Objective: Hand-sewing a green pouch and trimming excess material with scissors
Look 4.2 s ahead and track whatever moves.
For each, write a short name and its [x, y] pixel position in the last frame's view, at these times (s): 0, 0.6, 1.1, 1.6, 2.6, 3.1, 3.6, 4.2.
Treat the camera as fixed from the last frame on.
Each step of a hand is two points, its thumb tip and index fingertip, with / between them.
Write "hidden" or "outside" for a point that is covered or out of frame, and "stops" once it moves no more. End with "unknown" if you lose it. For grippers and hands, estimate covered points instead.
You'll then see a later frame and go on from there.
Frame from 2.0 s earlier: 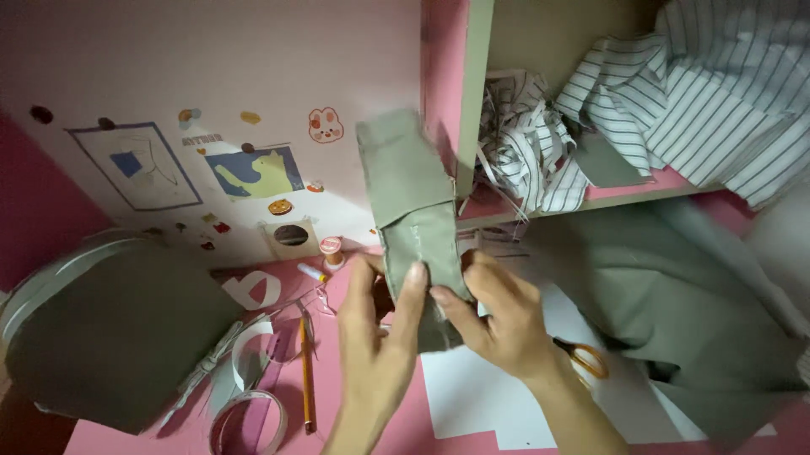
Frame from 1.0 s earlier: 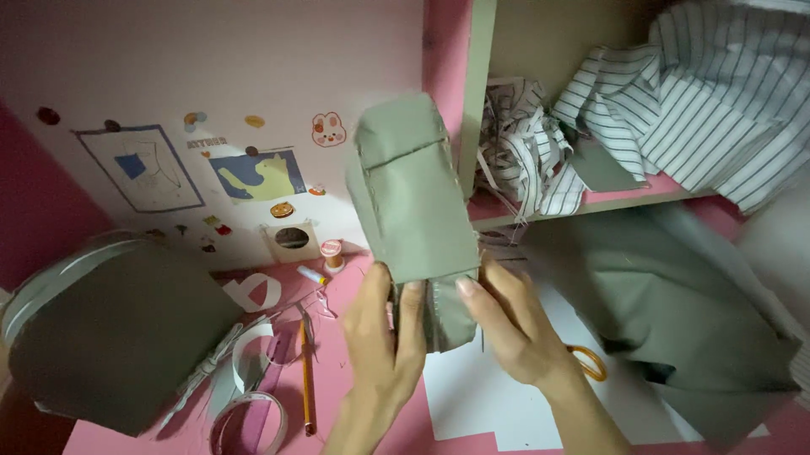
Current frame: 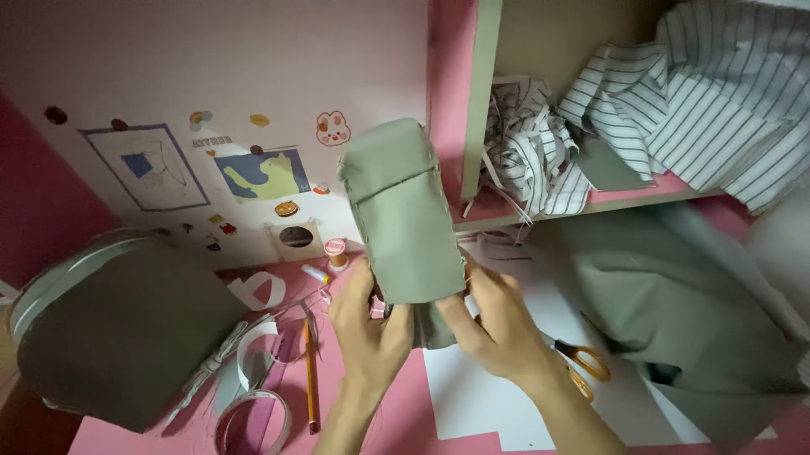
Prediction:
green fabric zipper pouch: [405, 230] [420, 240] [442, 259] [427, 263] [333, 238] [386, 235] [438, 221] [409, 235]
left hand: [394, 287]/[390, 298] [393, 297]/[390, 302] [387, 311]/[369, 323] [371, 323]/[363, 323] [381, 295]/[263, 214] [400, 275]/[344, 215] [446, 290]/[424, 247] [421, 284]/[405, 246]
right hand: [443, 292]/[436, 282] [464, 306]/[452, 277] [518, 251]/[511, 256] [515, 258]/[514, 269] [392, 335]/[383, 331] [443, 336]/[440, 235] [490, 263]/[518, 311] [483, 276]/[475, 242]

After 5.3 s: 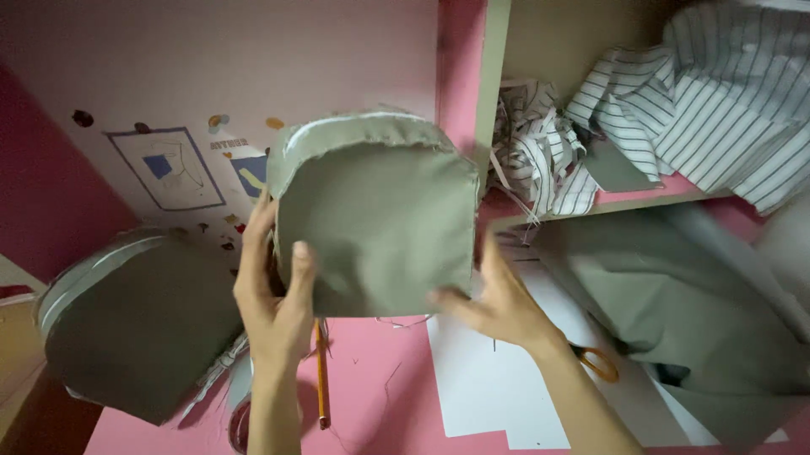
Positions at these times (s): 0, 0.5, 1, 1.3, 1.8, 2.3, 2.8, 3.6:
green fabric zipper pouch: [376, 217] [395, 264] [358, 342] [398, 325] [413, 272] [402, 258] [389, 261] [369, 234]
left hand: [309, 246]/[280, 195] [299, 273]/[337, 284] [299, 272]/[314, 251] [275, 266]/[327, 220] [369, 248]/[340, 200] [346, 246]/[319, 209] [305, 244]/[323, 263] [333, 251]/[293, 193]
right hand: [432, 298]/[467, 209] [472, 334]/[467, 249] [432, 298]/[426, 222] [460, 266]/[463, 228] [516, 216]/[465, 187] [446, 268]/[458, 209] [431, 311]/[447, 209] [415, 251]/[444, 230]

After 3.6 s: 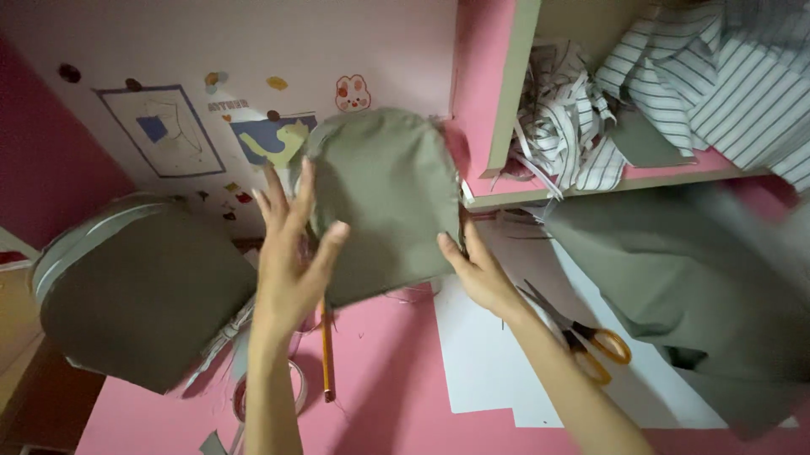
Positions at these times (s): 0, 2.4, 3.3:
green fabric zipper pouch: [380, 205] [715, 152] [690, 161]
thin fabric and thread trimmings: [408, 296] [408, 296] [431, 312]
left hand: [342, 222]/[299, 156] [357, 268]/[372, 263] [436, 332]/[440, 280]
right hand: [429, 225]/[458, 203] [776, 304]/[797, 292] [769, 289]/[777, 270]

